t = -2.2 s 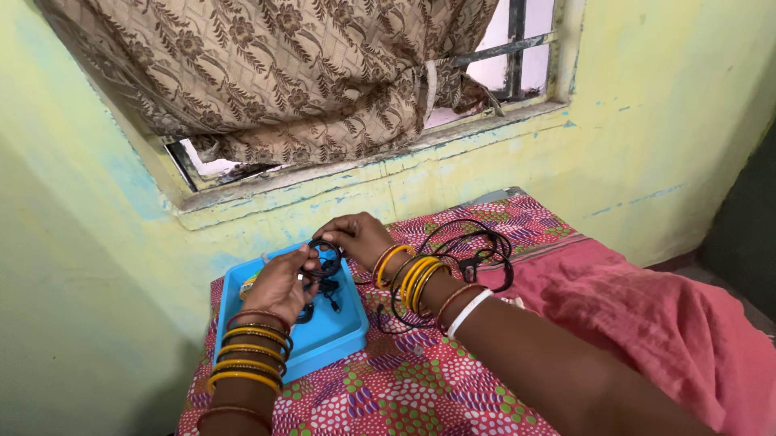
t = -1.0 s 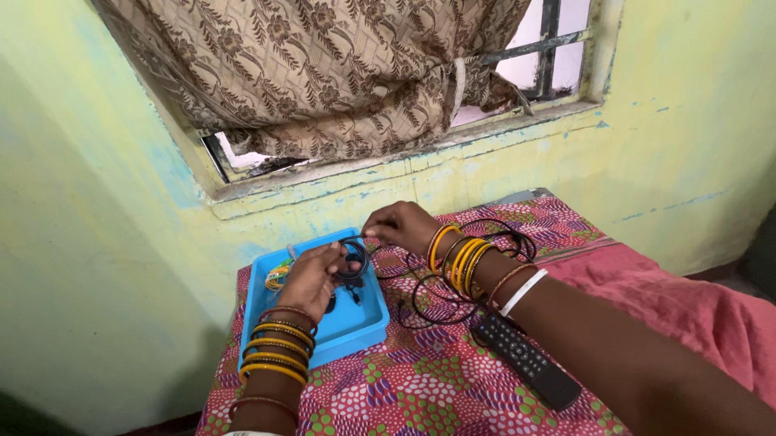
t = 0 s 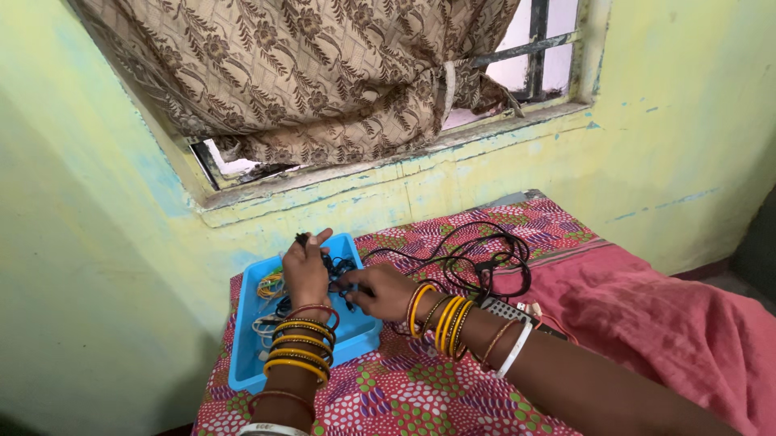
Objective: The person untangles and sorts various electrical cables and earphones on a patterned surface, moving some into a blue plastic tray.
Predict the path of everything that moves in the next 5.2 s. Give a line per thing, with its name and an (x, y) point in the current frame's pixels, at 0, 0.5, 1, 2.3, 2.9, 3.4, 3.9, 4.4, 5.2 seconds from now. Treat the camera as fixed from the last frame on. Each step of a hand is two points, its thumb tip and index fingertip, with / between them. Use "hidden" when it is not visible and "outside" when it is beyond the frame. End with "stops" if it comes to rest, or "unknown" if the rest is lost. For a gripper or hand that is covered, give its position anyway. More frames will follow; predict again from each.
black cable with plug: (330, 269) (343, 271) (357, 272) (358, 280) (356, 264) (340, 257) (345, 273) (351, 281) (357, 285)
left hand: (312, 236)/(321, 236) (331, 251)/(352, 281) (342, 250)/(351, 268) (355, 266)/(359, 285) (345, 252)/(359, 266) (322, 252)/(332, 259) (353, 277)/(330, 253) (352, 278)/(359, 296) (351, 271)/(356, 288)
right hand: (350, 299)/(339, 289) (348, 252)/(350, 249) (366, 248)/(361, 260) (373, 277)/(368, 261) (369, 262)/(372, 252) (347, 253)/(356, 251) (364, 273)/(360, 258) (357, 281)/(358, 268) (358, 256)/(360, 253)

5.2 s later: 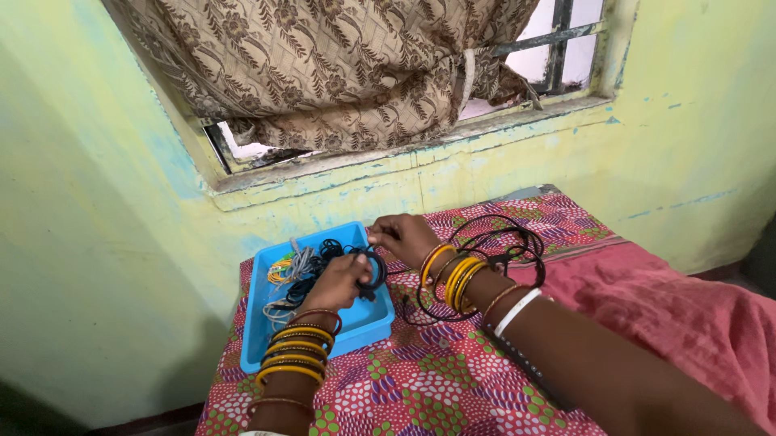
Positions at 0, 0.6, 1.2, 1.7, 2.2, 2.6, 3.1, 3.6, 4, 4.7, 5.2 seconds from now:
black cable with plug: (369, 269) (358, 258) (361, 258) (352, 249) (350, 250) (363, 268) (356, 266) (344, 261) (362, 263) (355, 250) (354, 257)
left hand: (363, 255)/(368, 272) (342, 244)/(354, 256) (342, 245)/(351, 257) (330, 244)/(344, 252) (329, 251)/(344, 257) (352, 254)/(360, 272) (344, 245)/(350, 263) (327, 241)/(337, 255) (348, 243)/(354, 261) (338, 237)/(315, 243) (356, 253)/(362, 257)
right hand: (371, 240)/(373, 238) (363, 251)/(355, 242) (371, 238)/(365, 234) (372, 249)/(374, 254) (357, 259)/(370, 264) (371, 260)/(360, 244) (372, 252)/(369, 248) (372, 249)/(363, 229) (372, 233)/(365, 233) (369, 241)/(363, 235) (356, 247)/(352, 242)

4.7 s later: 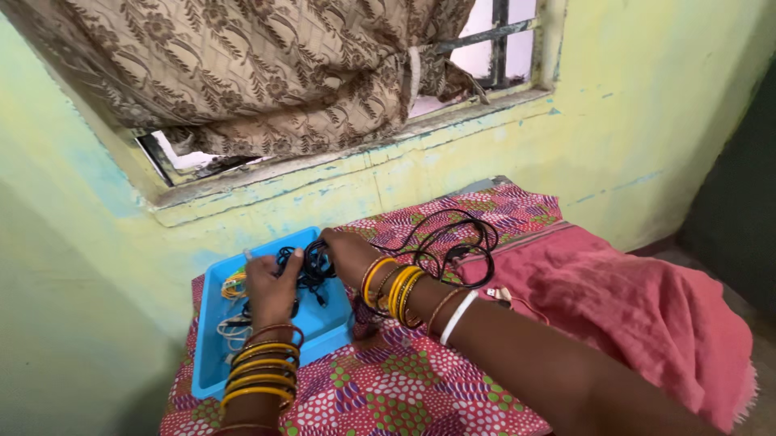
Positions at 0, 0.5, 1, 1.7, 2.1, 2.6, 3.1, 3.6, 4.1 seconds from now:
black cable with plug: (316, 262) (315, 269) (318, 271) (298, 274) (313, 267) (326, 272) (339, 278) (341, 278) (330, 282)
left hand: (297, 250)/(274, 258) (316, 264)/(324, 268) (303, 252)/(315, 265) (275, 234)/(288, 242) (304, 249)/(304, 262) (303, 254)/(314, 272) (327, 262)/(339, 278) (326, 268)/(337, 281) (311, 278)/(326, 293)
right hand: (330, 251)/(324, 245) (317, 258)/(313, 253) (323, 254)/(321, 270) (315, 301)/(305, 298) (320, 258)/(324, 253) (346, 248)/(332, 264) (344, 270)/(331, 259) (345, 270)/(344, 263) (339, 271)/(340, 275)

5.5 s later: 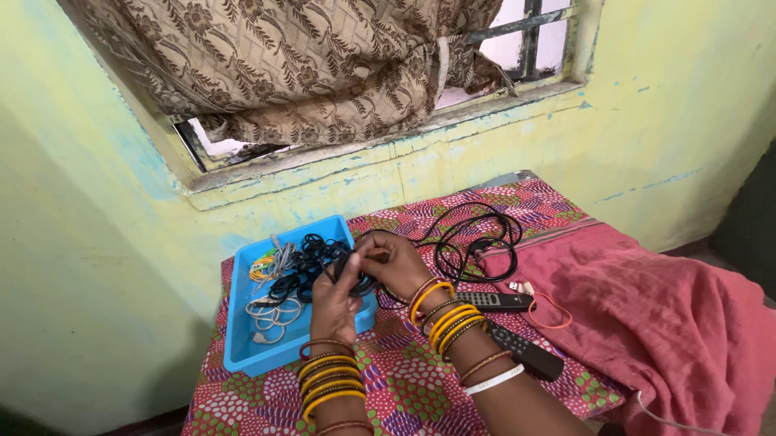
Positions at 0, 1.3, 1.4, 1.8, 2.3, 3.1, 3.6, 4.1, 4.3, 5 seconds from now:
black cable with plug: (355, 271) (354, 277) (356, 280) (360, 281) (388, 293) (364, 275) (372, 275) (366, 274) (368, 276) (386, 291)
left hand: (354, 256)/(353, 264) (343, 249)/(339, 273) (350, 253)/(345, 271) (339, 253)/(350, 267) (379, 269)/(380, 294) (346, 250)/(350, 260) (363, 256)/(376, 265) (358, 260)/(366, 256) (362, 263)/(369, 260) (377, 275)/(374, 300)
right hand: (352, 263)/(356, 256) (379, 242)/(377, 245) (378, 237)/(372, 238) (372, 237)/(362, 242) (400, 194)/(396, 199) (359, 265)/(364, 258) (374, 276)/(378, 262) (384, 252)/(370, 256) (378, 251)/(368, 262) (399, 220)/(396, 225)

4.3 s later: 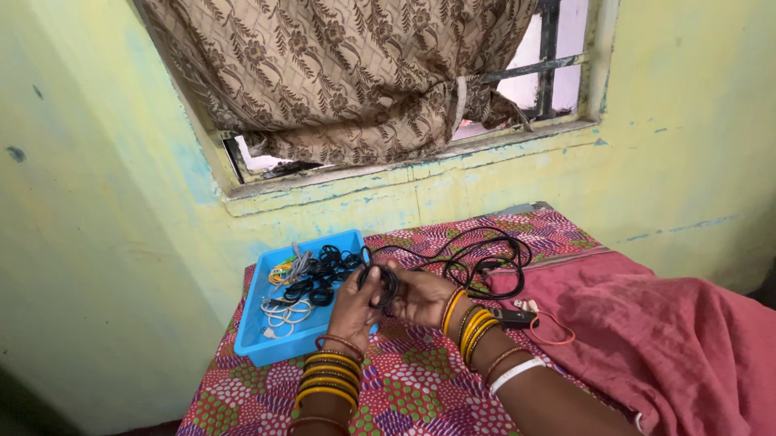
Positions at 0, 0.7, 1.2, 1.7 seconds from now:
black cable with plug: (382, 283) (397, 302) (391, 304) (374, 289)
left hand: (377, 268)/(384, 268) (389, 282)/(385, 304) (377, 283)/(383, 290) (346, 280)/(360, 292)
right hand: (393, 263)/(383, 272) (416, 240)/(413, 245) (369, 252)/(370, 247) (380, 273)/(373, 281)

